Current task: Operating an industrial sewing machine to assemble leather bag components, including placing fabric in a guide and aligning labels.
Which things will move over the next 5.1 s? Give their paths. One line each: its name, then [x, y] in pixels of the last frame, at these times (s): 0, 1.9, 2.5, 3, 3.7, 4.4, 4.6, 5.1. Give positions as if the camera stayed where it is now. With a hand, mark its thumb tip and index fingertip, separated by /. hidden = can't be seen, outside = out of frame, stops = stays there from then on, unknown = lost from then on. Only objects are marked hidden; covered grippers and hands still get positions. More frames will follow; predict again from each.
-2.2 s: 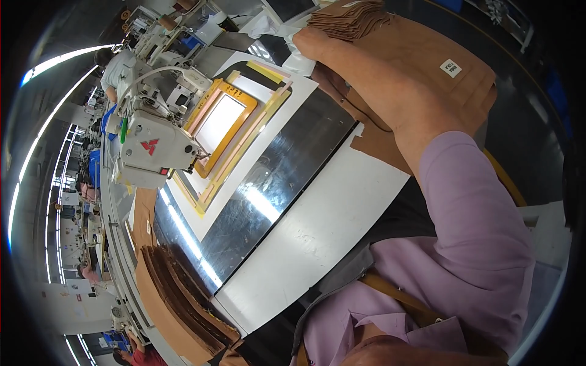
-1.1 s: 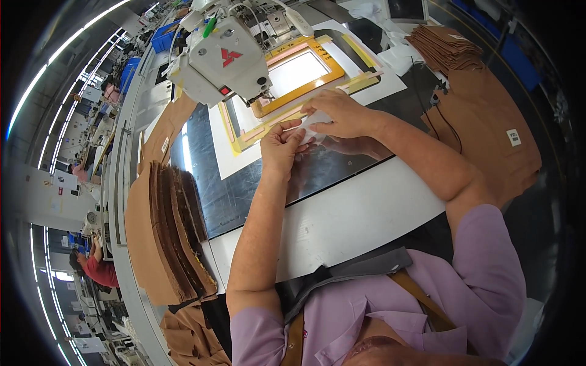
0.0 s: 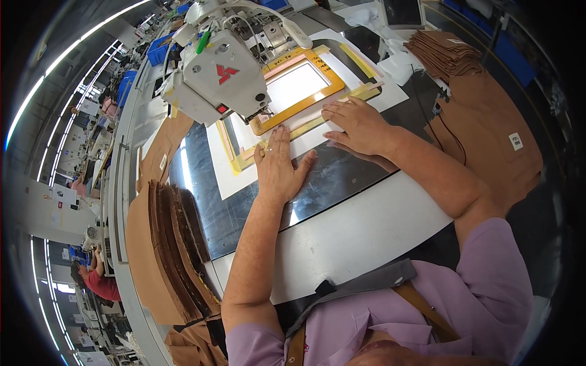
thin white backing sheet: [309, 131] [301, 100] [292, 89] stops
large brown bag panel: [146, 256] [146, 256] [146, 256] [144, 258] [145, 259] [242, 253] [306, 239] [344, 228]
left hand: [314, 153]/[285, 128] [314, 140]/[281, 122] [278, 141]/[248, 136] [152, 237]/[151, 241] [153, 234]/[151, 234] [255, 237]/[257, 226] [326, 241]/[325, 216] [281, 211]/[251, 198]
right hand: [330, 136]/[326, 114] [320, 120]/[334, 92] [327, 108]/[348, 79] [340, 96]/[352, 76] [347, 94]/[354, 78] [322, 126]/[308, 148] [345, 109]/[311, 139] [367, 135]/[368, 113]

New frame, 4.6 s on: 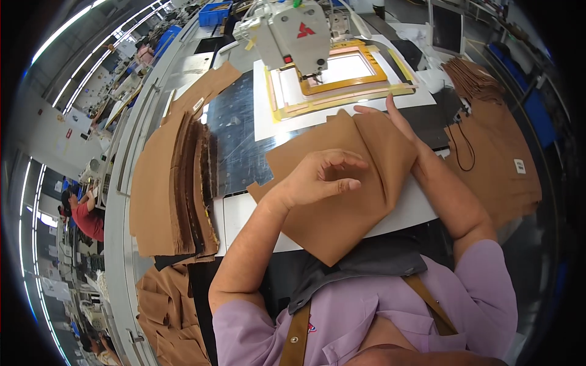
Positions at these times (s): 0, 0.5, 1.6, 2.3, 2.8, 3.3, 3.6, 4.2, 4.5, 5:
large brown bag panel: [334, 183] [364, 190] [364, 149] [349, 87] [342, 81] [352, 75] [353, 76] [356, 73] [354, 73] [351, 72]
left hand: [353, 187]/[355, 167] [308, 165]/[283, 147] [297, 102]/[292, 103] [287, 78]/[280, 74] [276, 91]/[270, 84] [289, 109]/[279, 97] [287, 112]/[275, 99] [291, 121]/[289, 108] [285, 117]/[286, 112] [283, 113]/[283, 111]
right hand: [388, 93]/[352, 111] [399, 121]/[404, 105] [395, 86]/[395, 76] [371, 47]/[370, 45] [370, 46]/[372, 41] [394, 84]/[395, 71] [395, 85]/[396, 71] [407, 78]/[407, 65] [407, 80]/[407, 67] [408, 84]/[407, 68]

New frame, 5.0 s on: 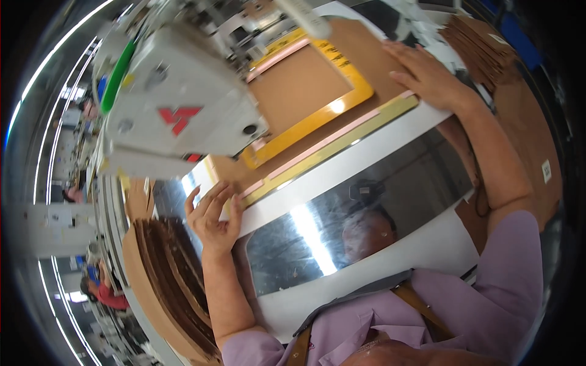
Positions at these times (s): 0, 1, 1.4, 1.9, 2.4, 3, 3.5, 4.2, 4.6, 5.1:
large brown bag panel: [307, 99] [296, 107] [298, 104] [298, 92] [299, 94] [299, 95] [296, 98] [297, 97] [300, 94] [299, 89]
left hand: [234, 196]/[232, 192] [251, 191]/[224, 166] [244, 197]/[240, 194] [249, 186]/[233, 159] [258, 196]/[231, 166] [253, 193]/[233, 170] [250, 197]/[230, 176] [243, 192]/[226, 175] [239, 200]/[224, 185] [238, 199]/[231, 187]

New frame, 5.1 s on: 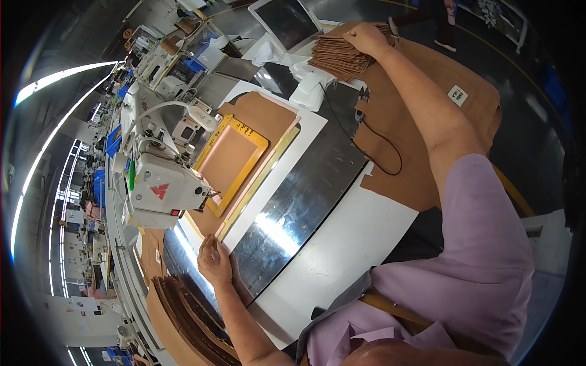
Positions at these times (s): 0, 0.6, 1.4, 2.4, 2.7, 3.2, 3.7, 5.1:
large brown bag panel: [233, 157] [256, 188] stops
brown pocket piece with brand label: [348, 37] [274, 176] [287, 199] [285, 205] [284, 205] [277, 185] [241, 180] [233, 177]
left hand: [218, 244]/[212, 237] [265, 207]/[242, 197] [250, 205]/[239, 199] [238, 204]/[241, 204] [235, 203]/[241, 204] [226, 205]/[228, 204] [197, 190]/[196, 188] [198, 178]/[194, 182]
right hand: [344, 38]/[351, 43] [283, 206]/[288, 197] [242, 199]/[244, 196] [243, 199]/[243, 194] [241, 201]/[242, 196] [230, 183]/[233, 180] [205, 179]/[204, 175] [213, 157]/[208, 153]

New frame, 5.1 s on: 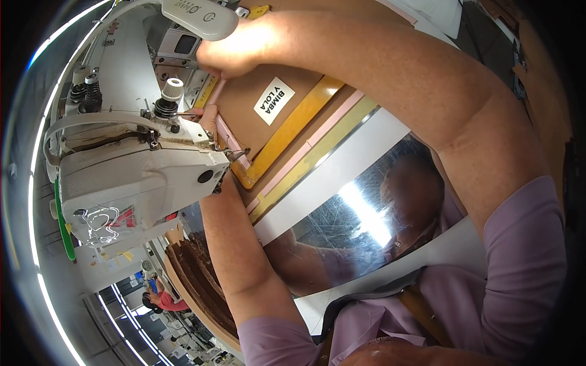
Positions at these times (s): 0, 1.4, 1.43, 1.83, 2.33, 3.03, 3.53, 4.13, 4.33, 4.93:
brown pocket piece with brand label: [266, 101] [272, 110] [271, 111] [272, 109] [274, 106] [275, 111] [271, 107] [273, 104] stops
left hand: [211, 103]/[204, 109] [252, 165]/[238, 142] [252, 167]/[238, 143] [263, 174]/[255, 155] [265, 177]/[252, 156] [280, 171]/[254, 151] [278, 168]/[254, 156] [293, 165]/[260, 142] [301, 159]/[260, 136] [310, 157]/[261, 138]
right hand: [230, 74]/[222, 68] [244, 123]/[227, 102] [244, 125]/[226, 101] [247, 127]/[227, 99] [257, 133]/[232, 100] [260, 136]/[230, 100] [247, 134]/[228, 103] [254, 130]/[235, 98] stops

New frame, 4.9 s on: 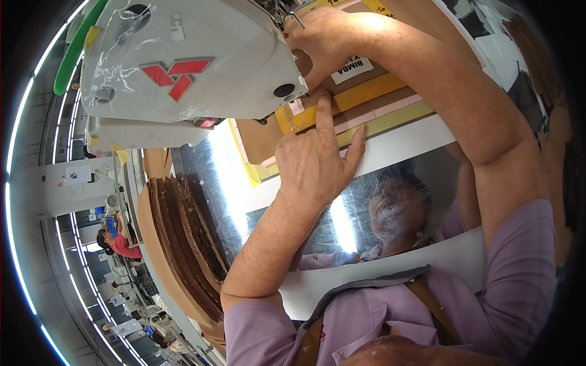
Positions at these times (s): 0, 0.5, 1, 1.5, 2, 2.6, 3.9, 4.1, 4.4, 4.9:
left hand: [359, 132]/[317, 96] [364, 127]/[324, 96] [366, 128]/[325, 97] [362, 128]/[322, 93] [358, 131]/[314, 95] [353, 133]/[304, 108] [352, 132]/[302, 106] [350, 135]/[303, 107] [358, 132]/[310, 96] [362, 130]/[318, 100]

